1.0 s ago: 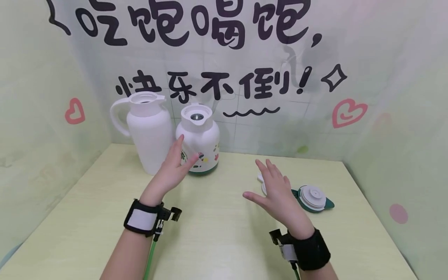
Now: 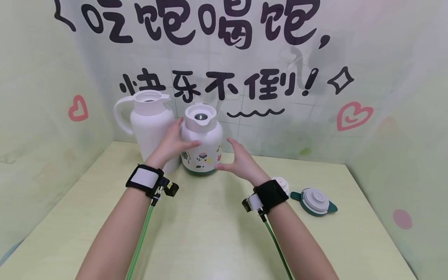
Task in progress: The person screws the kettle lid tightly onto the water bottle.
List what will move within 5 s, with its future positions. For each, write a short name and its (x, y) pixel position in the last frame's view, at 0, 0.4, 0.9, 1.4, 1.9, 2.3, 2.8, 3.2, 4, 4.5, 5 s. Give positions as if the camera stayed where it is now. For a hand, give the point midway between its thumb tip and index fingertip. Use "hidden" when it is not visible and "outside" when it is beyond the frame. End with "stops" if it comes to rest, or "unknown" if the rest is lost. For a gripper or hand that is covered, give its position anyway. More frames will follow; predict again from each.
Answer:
left hand: (186, 129) (187, 128) (188, 129) (190, 129) (192, 131) (179, 123) (183, 131) (185, 133) (167, 124) (172, 128) (183, 139)
right hand: (216, 152) (211, 148) (207, 144) (208, 139) (208, 137) (205, 137) (200, 132) (206, 132) (210, 132) (216, 132) (217, 132)

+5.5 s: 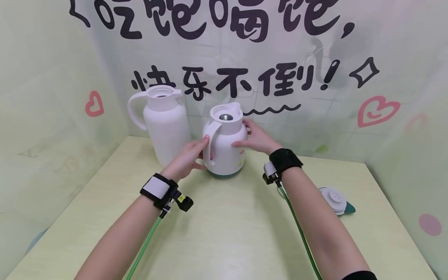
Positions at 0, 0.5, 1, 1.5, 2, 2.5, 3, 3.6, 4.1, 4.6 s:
short white patterned kettle with green base: (225, 142) (225, 142) (226, 142) (225, 144) (227, 146) (232, 151) (241, 157) (251, 168) (259, 180) (261, 188)
left hand: (205, 143) (207, 141) (209, 141) (210, 142) (213, 146) (220, 150) (230, 160) (244, 177) (252, 194) (255, 207)
right hand: (230, 132) (229, 132) (230, 132) (230, 134) (231, 136) (236, 140) (247, 146) (259, 158) (266, 170) (268, 181)

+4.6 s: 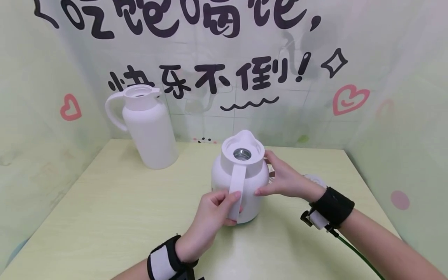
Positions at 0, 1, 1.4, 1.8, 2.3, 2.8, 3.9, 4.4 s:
green kettle lid with white stopper: (315, 181) (315, 181) (315, 181) (315, 181) (315, 181) (315, 181) (315, 181) (305, 187)
left hand: (235, 199) (235, 196) (235, 197) (236, 194) (235, 185) (236, 186) (235, 186) (233, 189)
right hand: (248, 173) (244, 168) (244, 166) (244, 166) (249, 163) (249, 163) (284, 169) (293, 183)

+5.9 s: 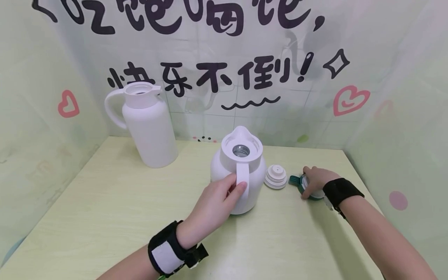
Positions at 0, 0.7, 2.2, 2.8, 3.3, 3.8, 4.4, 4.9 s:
green kettle lid with white stopper: (308, 186) (305, 167) (283, 122) (261, 124) (252, 130) (247, 135) (244, 139) (244, 140)
right hand: (296, 185) (291, 167) (282, 122) (264, 124) (256, 130) (252, 134) (249, 139) (248, 141)

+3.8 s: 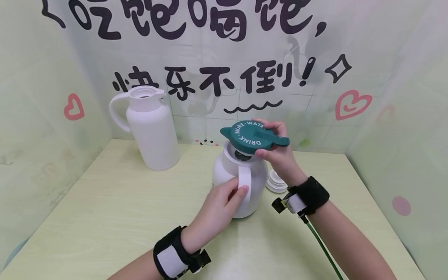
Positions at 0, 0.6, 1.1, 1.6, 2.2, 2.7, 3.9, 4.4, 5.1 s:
green kettle lid with white stopper: (250, 137) (247, 142) (247, 143) (245, 144) stops
right hand: (254, 137) (251, 142) (250, 143) (247, 146) (246, 147) (242, 148) (241, 143) (231, 145) (229, 144)

